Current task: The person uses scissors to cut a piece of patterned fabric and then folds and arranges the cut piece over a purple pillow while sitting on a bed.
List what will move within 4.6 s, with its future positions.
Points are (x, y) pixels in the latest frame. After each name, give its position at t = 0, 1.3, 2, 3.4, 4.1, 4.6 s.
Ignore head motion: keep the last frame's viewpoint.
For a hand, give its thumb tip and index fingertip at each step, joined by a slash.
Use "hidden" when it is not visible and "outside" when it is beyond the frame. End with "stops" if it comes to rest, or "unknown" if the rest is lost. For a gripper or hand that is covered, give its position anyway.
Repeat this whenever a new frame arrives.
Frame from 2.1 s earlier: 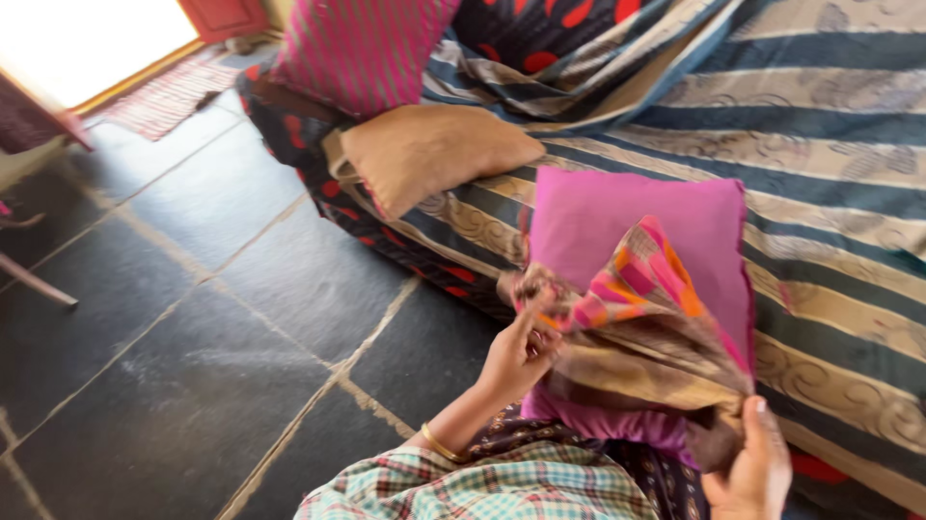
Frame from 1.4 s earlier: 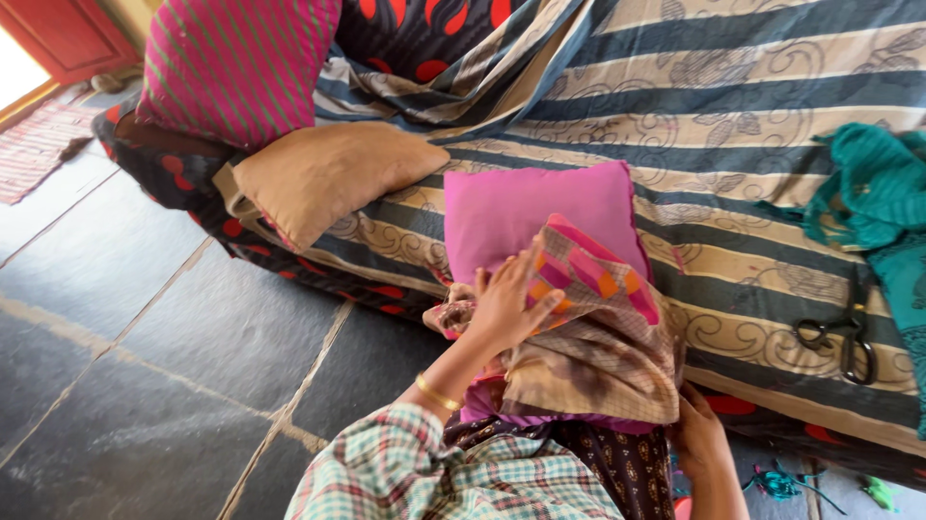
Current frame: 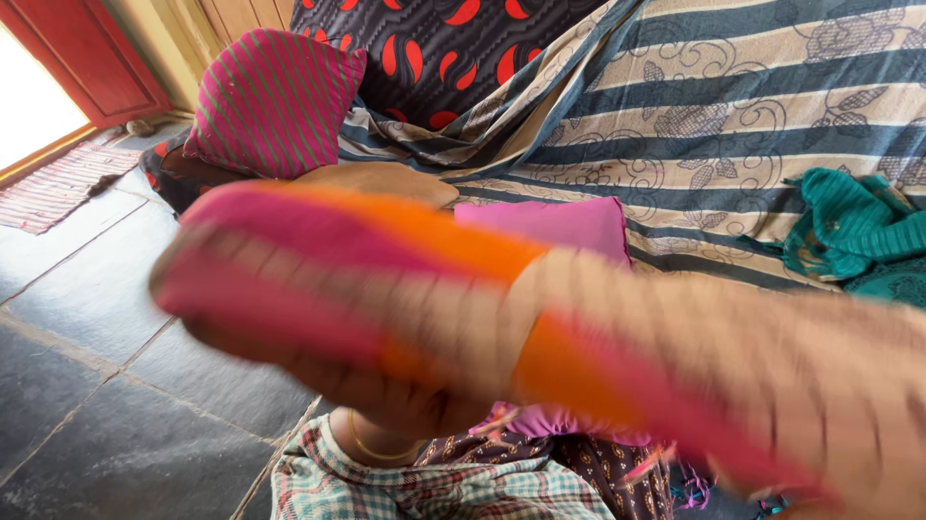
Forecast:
beige checked fabric cover with pink and orange pattern: (535, 332) (542, 291) (545, 280) (539, 278) (536, 283) (531, 293)
black-handled scissors: hidden hidden hidden hidden (759, 476) (631, 455)
left hand: (475, 294)/(385, 230) (487, 268)/(461, 251) (475, 323)/(472, 296) (571, 397)/(555, 381) (574, 380)/(568, 371) (558, 381)/(551, 378)
right hand: (811, 142)/(869, 90) (553, 312)/(561, 279) (626, 375)/(649, 359) unknown

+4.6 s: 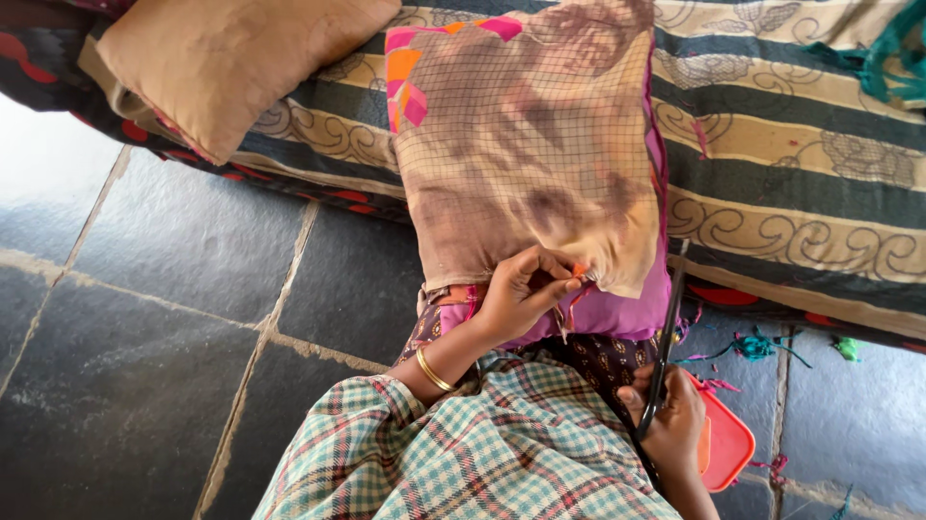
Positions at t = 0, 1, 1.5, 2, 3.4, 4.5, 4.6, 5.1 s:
beige checked fabric cover with pink and orange pattern: (528, 152) (534, 145) (535, 147) (536, 149) (544, 145) (550, 141) (545, 145) (540, 140)
black-handled scissors: (666, 339) (636, 343) (633, 338) (693, 340) (750, 345) (677, 350) (668, 355) (609, 331)
left hand: (574, 282)/(564, 278) (576, 289)/(561, 277) (580, 291)/(556, 285) (582, 289)/(565, 282) (583, 288)/(580, 271) (482, 300)/(463, 279) (481, 302)/(467, 286) (478, 296)/(470, 284)
right hand: (622, 385)/(647, 375) (611, 396)/(654, 382) (609, 389)/(654, 387) (638, 379)/(661, 379) (668, 376)/(678, 371) (617, 384)/(651, 364) (609, 385)/(647, 363) (581, 375)/(629, 370)

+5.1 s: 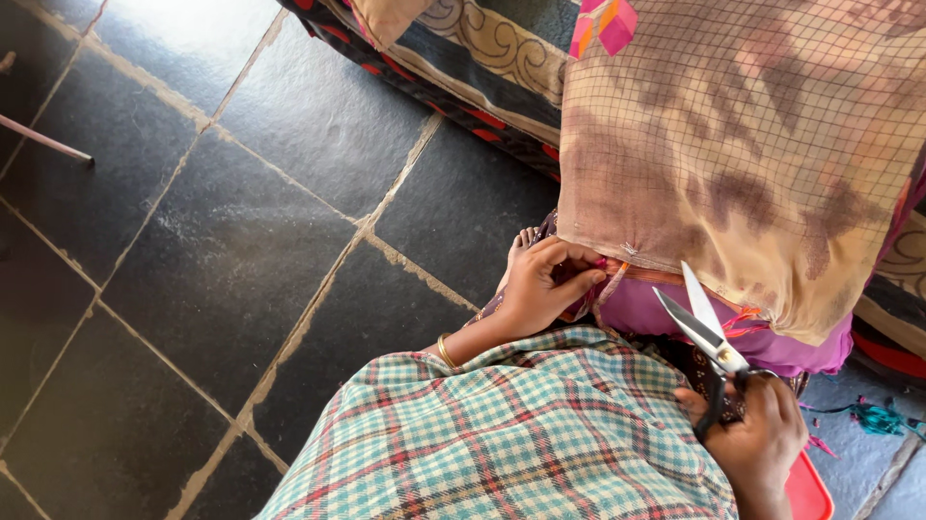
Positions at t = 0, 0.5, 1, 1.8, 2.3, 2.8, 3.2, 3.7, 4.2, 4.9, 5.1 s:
beige checked fabric cover with pink and orange pattern: (738, 127) (756, 147) (755, 153) (746, 157) (747, 151) (745, 147) (739, 140) stops
black-handled scissors: (725, 355) (715, 348) (689, 341) (678, 338) (715, 336) (723, 330) (717, 330) (698, 333) (688, 331) stops
left hand: (601, 276)/(595, 262) (608, 260)/(613, 258) (617, 275)/(600, 212) (619, 287)/(585, 214) (610, 282)/(603, 217) (560, 271)/(595, 265) (575, 224)/(579, 231) (604, 220)/(612, 223) (626, 233)/(641, 241) (635, 246)/(645, 252) (636, 246)/(644, 254)
right hand: (676, 390)/(735, 402) (667, 389)/(724, 392) (656, 391)/(708, 391) (654, 389)/(705, 388) (671, 378)/(706, 371) (675, 376)/(709, 364) (672, 373)/(705, 362) (654, 374)/(700, 370) (649, 373)/(697, 376) stops

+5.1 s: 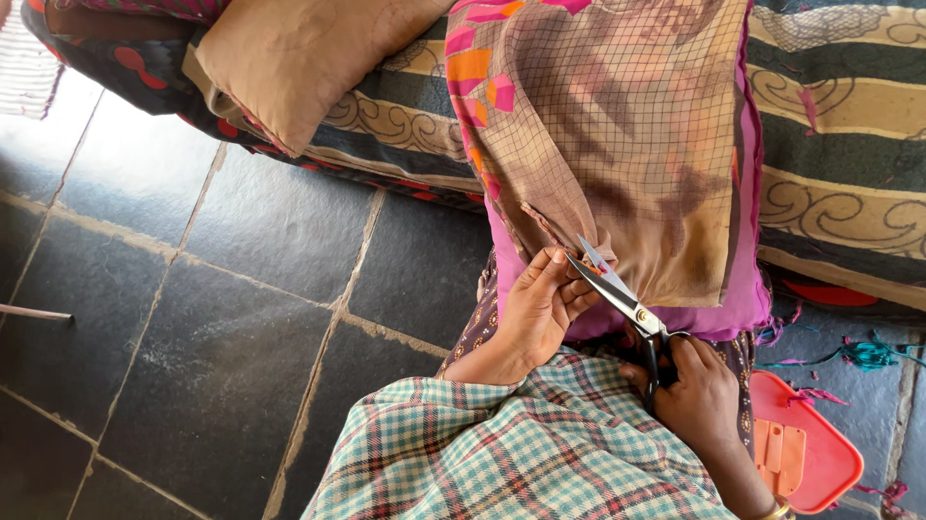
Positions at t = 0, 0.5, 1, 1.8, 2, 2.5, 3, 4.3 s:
beige checked fabric cover with pink and orange pattern: (615, 133) (615, 136) (600, 124) (606, 129) (603, 131) (598, 138) stops
black-handled scissors: (641, 315) (642, 316) (696, 310) (695, 304) (697, 301) (704, 301) stops
left hand: (558, 254)/(567, 259) (557, 255)/(567, 261) (510, 232)/(520, 234) (524, 240)/(514, 218) (600, 288)/(620, 275) (619, 295)/(648, 284) (611, 304)/(641, 301) (614, 295)/(617, 283)
right hand: (621, 368)/(669, 362) (626, 365)/(666, 362) (649, 353)/(680, 344) (650, 348)/(680, 339) stops

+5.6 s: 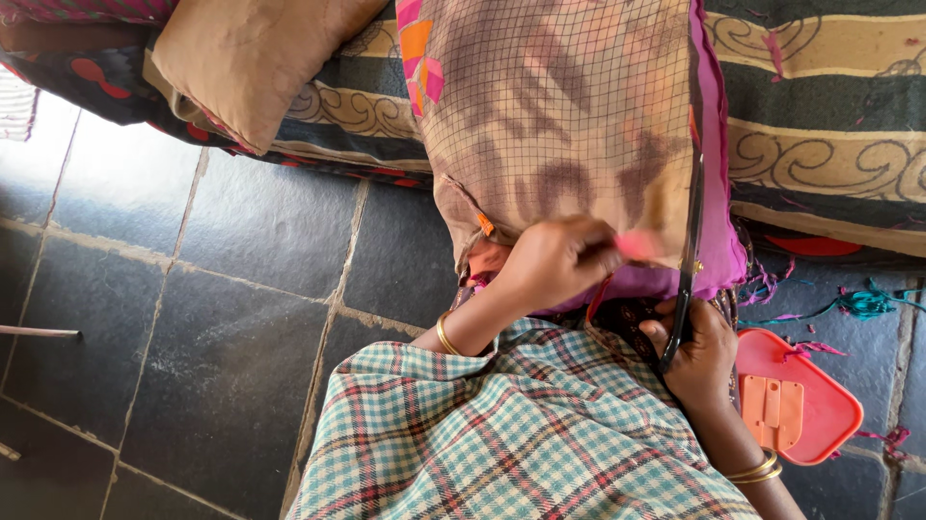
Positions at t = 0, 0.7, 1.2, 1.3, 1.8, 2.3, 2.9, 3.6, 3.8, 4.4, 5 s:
beige checked fabric cover with pink and orange pattern: (557, 113) (557, 109) (539, 96) (544, 94) (543, 90) (546, 84) (547, 82) (549, 78) stops
black-handled scissors: (689, 266) (692, 267) (669, 265) (660, 266) (649, 261) (656, 252) (660, 248) (661, 247) (662, 247) (664, 246) (669, 244)
left hand: (619, 256)/(614, 250) (591, 208)/(591, 221) (574, 163)/(577, 162) (573, 163)/(576, 162) (576, 173)/(577, 176) (592, 184)/(592, 184) (599, 184)/(597, 185) (596, 184)/(595, 188) (600, 189)/(599, 193) (602, 188)/(603, 191) (611, 193)/(612, 197)
right hand: (639, 320)/(667, 311) (643, 321)/(671, 312) (639, 316)/(668, 304) (636, 314)/(669, 306) (629, 309)/(674, 310) (629, 303)/(672, 302) (631, 300)/(677, 299) (627, 303)/(679, 294) (627, 302)/(682, 295) (627, 300)/(682, 296) (634, 298)/(689, 287)

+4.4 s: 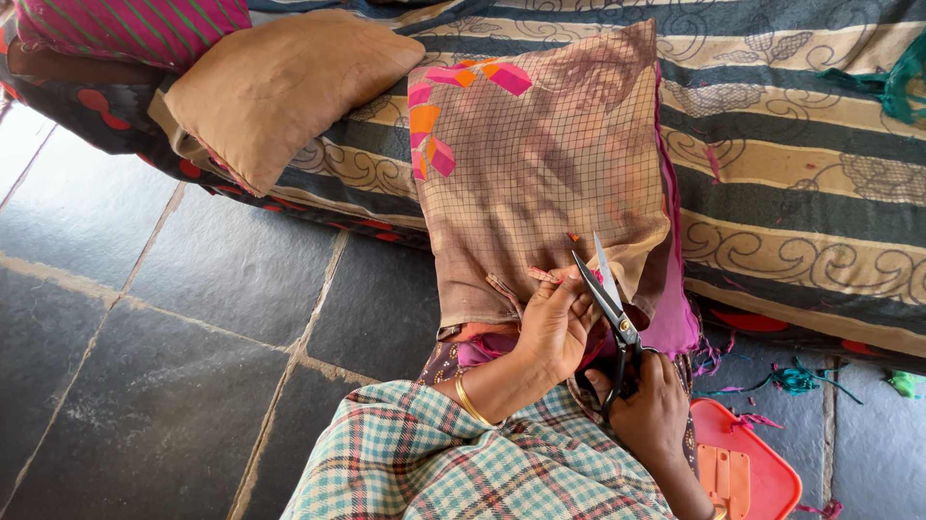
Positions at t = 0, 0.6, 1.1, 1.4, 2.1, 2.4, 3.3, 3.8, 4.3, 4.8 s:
beige checked fabric cover with pink and orange pattern: (543, 173) (541, 172) (541, 174) (545, 173) (552, 209) (552, 209) (577, 185) (574, 184) (580, 183) (577, 195)
black-handled scissors: (625, 326) (629, 325) (628, 325) (675, 335) outside outside hidden hidden hidden hidden
left hand: (574, 270)/(574, 272) (582, 275)/(581, 279) (580, 274)/(582, 279) (581, 274)/(582, 282) (584, 362)/(577, 294) (581, 353)/(588, 302) (543, 300)/(535, 281) (434, 278)/(435, 253) (432, 271)/(431, 275) (432, 268)/(451, 235)
right hand: (587, 373)/(634, 373) (593, 371)/(640, 366) (599, 370)/(639, 378) (628, 366)/(656, 369) (893, 270)/outside (719, 262)/(739, 240) (584, 295)/(579, 267) (645, 274)/(641, 271) (763, 243)/(753, 248) (745, 254)/(761, 259)

